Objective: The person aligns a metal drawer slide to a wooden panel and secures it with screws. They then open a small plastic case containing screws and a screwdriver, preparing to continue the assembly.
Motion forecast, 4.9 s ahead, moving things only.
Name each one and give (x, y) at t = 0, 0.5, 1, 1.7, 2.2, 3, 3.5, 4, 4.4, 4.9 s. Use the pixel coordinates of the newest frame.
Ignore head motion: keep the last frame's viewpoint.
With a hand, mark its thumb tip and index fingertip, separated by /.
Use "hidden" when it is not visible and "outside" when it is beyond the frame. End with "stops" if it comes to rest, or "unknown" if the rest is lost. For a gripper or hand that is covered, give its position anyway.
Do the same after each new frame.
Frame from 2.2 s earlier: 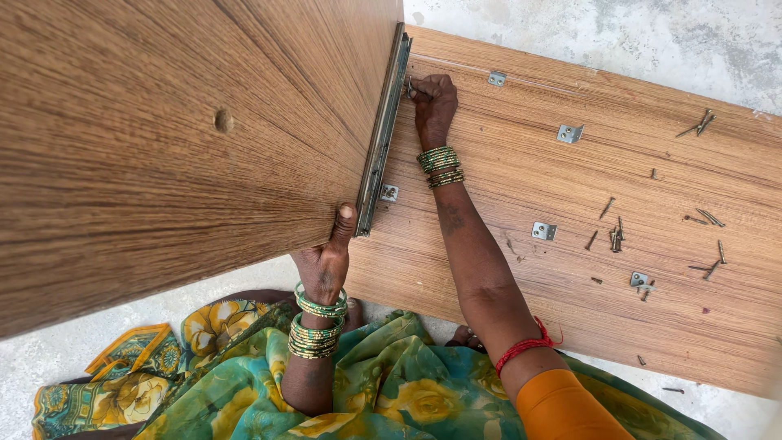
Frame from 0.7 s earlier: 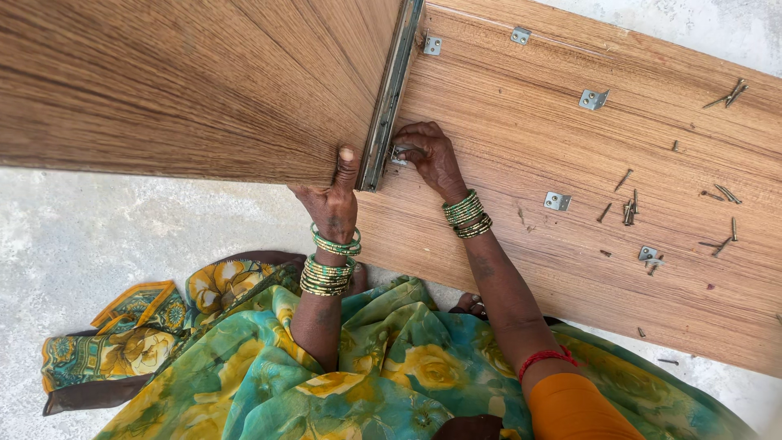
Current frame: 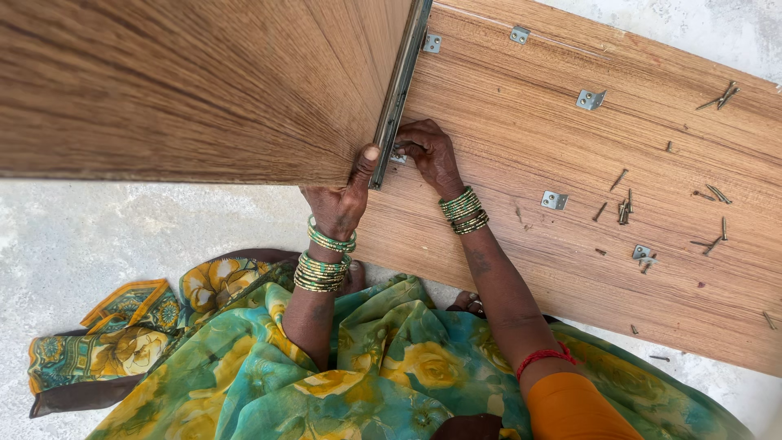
wooden panel with drawer slide: (226, 86) (229, 101) (236, 87) (249, 79) (249, 75) (298, 62) (301, 65) (318, 67) (314, 67) (336, 68)
left hand: (376, 154)/(361, 145) (384, 156)/(370, 144) (380, 151)/(367, 145) (381, 150)/(365, 144) (377, 148)/(357, 140) (377, 133)/(361, 145) (374, 130)/(364, 147) (383, 133)/(369, 147) (379, 130)/(367, 146) (387, 134)/(373, 142)
right hand: (401, 146)/(395, 137) (402, 142)/(396, 136) (402, 138)/(396, 134) (403, 137)/(396, 137) (402, 138)/(396, 136) (401, 144)/(398, 138) (399, 156)/(398, 150) (396, 150)/(396, 145) (393, 153)/(395, 148) (387, 158)/(388, 148)

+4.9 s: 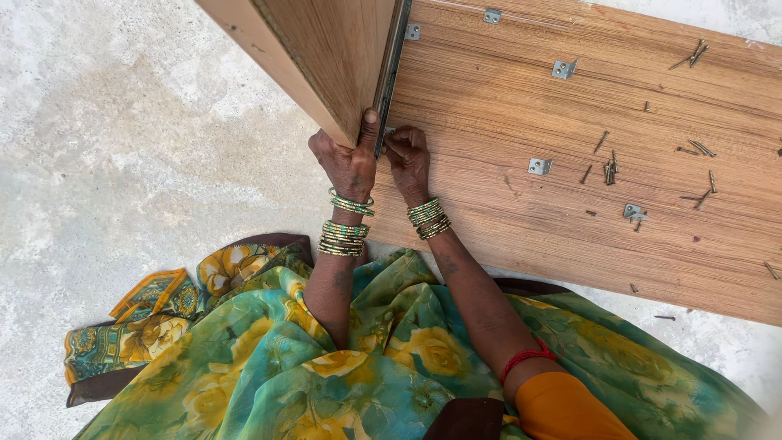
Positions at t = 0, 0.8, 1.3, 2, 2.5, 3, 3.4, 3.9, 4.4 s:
wooden panel with drawer slide: (324, 51) (294, 52) (297, 52) (302, 53) (299, 55) (288, 50) (289, 48) (296, 53) (264, 57)
left hand: (375, 110)/(364, 123) (358, 106)/(353, 123) (356, 104)/(352, 127) (356, 103)/(354, 122) (355, 104)/(351, 126) (353, 103)/(349, 129) (354, 105)/(349, 126) (354, 103)/(348, 123) (344, 110)/(343, 127)
right hand: (382, 148)/(382, 138) (397, 132)/(399, 127) (388, 139)/(385, 130) (390, 137)/(385, 125) stops

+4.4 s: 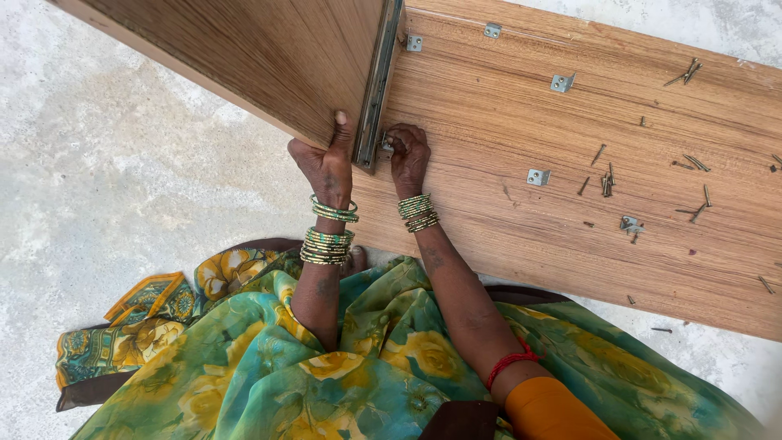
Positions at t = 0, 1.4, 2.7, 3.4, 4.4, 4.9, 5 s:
wooden panel with drawer slide: (269, 59) (269, 64) (285, 67) (289, 68) (293, 70) (307, 70) (307, 69)
left hand: (345, 113)/(344, 129) (343, 112)/(344, 127) (348, 115)/(348, 130) (355, 114)/(354, 134) (356, 117)/(347, 130) (361, 113)/(352, 127) (361, 111)/(351, 127)

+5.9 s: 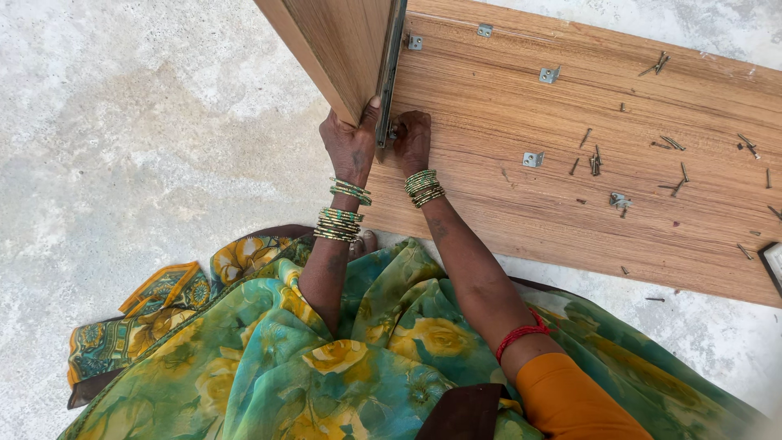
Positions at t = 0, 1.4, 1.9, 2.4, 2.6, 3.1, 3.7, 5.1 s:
wooden panel with drawer slide: (342, 49) (368, 94) (372, 81) (372, 81) (372, 81) (322, 64) (346, 77) (238, 59)
left hand: (377, 97)/(364, 100) (379, 154)/(356, 129) (446, 193)/(434, 191) (500, 226)/(489, 220) (499, 238)/(492, 227) (431, 130)/(427, 121) (327, 68)/(258, 38) (229, 90)/(140, 58)
right hand: (401, 132)/(396, 125) (445, 151)/(441, 147) (486, 169)/(484, 167) (547, 221)/(547, 217) (558, 228)/(557, 224) (566, 233)/(563, 226) (390, 190)/(426, 138) (357, 158)/(361, 108)

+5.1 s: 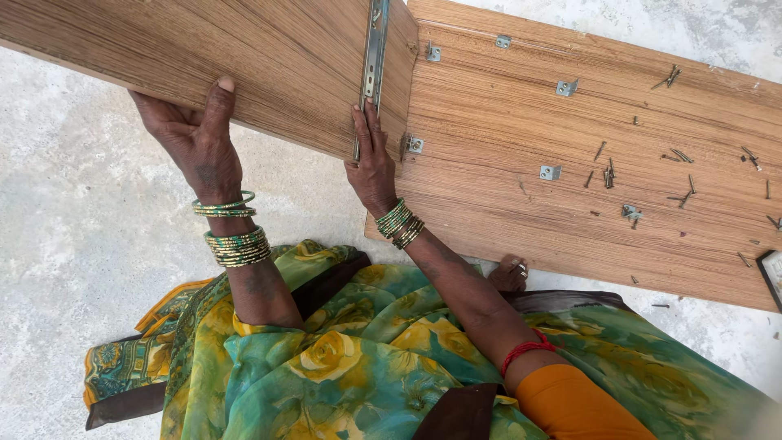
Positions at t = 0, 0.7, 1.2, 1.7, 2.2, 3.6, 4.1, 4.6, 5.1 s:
wooden panel with drawer slide: (232, 61) (197, 56) (210, 69) (198, 74) (206, 81) (204, 77) (191, 76) (201, 91) (201, 91)
left hand: (226, 90)/(137, 60) (165, 107)/(87, 91) (164, 116)/(113, 116) (185, 123)/(152, 118) (183, 119)/(166, 113) (206, 119)/(205, 128) (226, 117)/(225, 125) (373, 172)/(372, 181) (387, 190)/(384, 181)
right hand: (351, 156)/(354, 107) (335, 154)/(322, 105) (332, 147)/(311, 107) (332, 148)/(308, 112) (333, 147)/(307, 112) (313, 139)/(297, 109) (305, 148)/(288, 112) (395, 164)/(402, 164) (395, 179)/(400, 181)

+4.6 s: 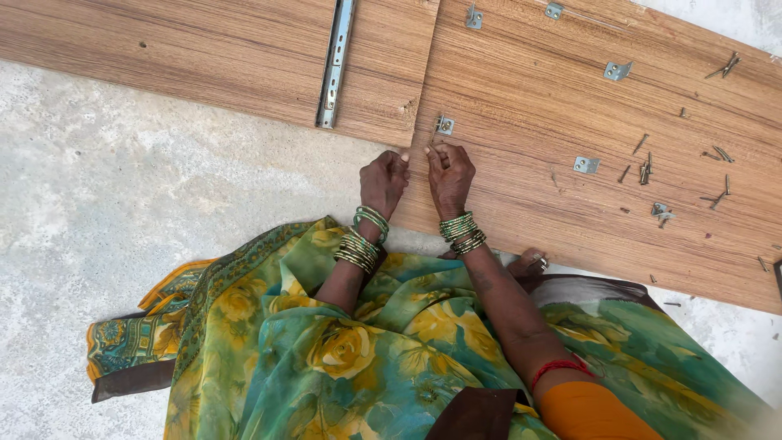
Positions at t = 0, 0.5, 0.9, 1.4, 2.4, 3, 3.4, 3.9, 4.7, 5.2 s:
left hand: (404, 154)/(401, 163) (413, 171)/(410, 162) (390, 151)/(391, 145) (469, 200)/(473, 166) (422, 176)/(419, 151) (416, 156)/(423, 118) (436, 189)/(437, 176) (494, 206)/(509, 175) (705, 225)/(727, 211) outside
right hand: (427, 145)/(434, 146) (422, 161)/(427, 163) (385, 220)/(383, 205) (472, 206)/(472, 187) (416, 198)/(409, 175) (447, 207)/(444, 187) (451, 206)/(458, 184) (570, 214)/(582, 201) (641, 243)/(646, 239) (742, 339)/(735, 316)

